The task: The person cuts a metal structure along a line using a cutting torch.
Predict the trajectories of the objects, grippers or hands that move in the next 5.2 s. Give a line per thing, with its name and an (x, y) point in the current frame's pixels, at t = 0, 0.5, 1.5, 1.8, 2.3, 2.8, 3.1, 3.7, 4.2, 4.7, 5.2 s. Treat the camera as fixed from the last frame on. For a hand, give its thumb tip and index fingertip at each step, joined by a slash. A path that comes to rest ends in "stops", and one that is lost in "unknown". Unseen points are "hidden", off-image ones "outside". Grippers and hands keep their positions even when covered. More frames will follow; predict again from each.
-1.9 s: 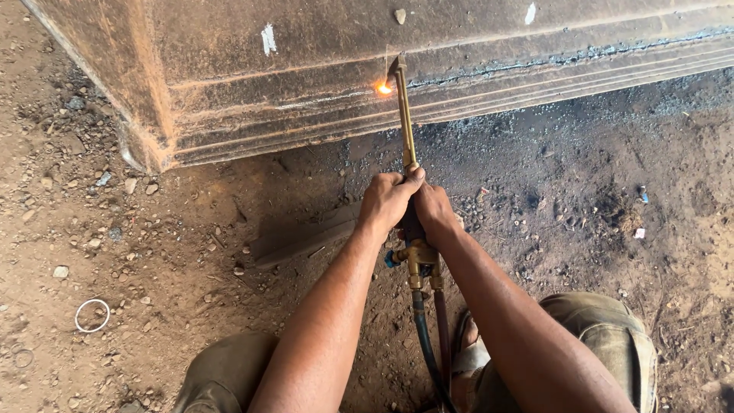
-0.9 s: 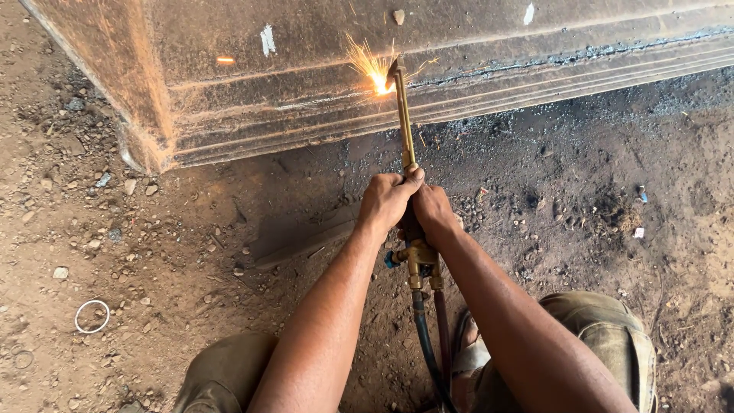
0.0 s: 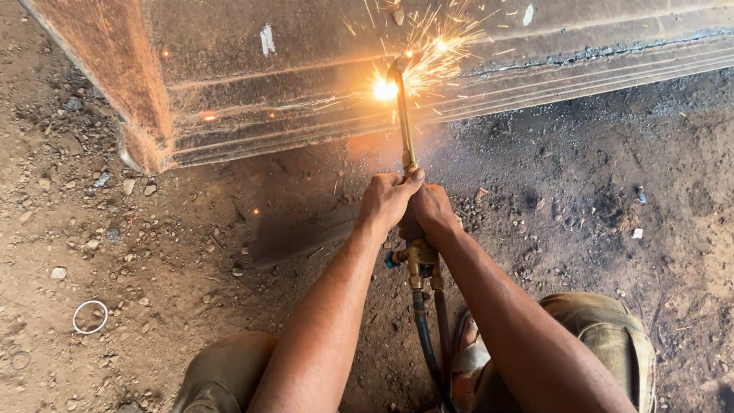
right hand: (415, 171)/(405, 204) (415, 172)/(406, 205) (410, 174)/(408, 204) (411, 174)/(408, 202) (409, 173)/(406, 202) (408, 186)/(409, 195) (409, 183)/(412, 192) (413, 171)/(412, 204) stops

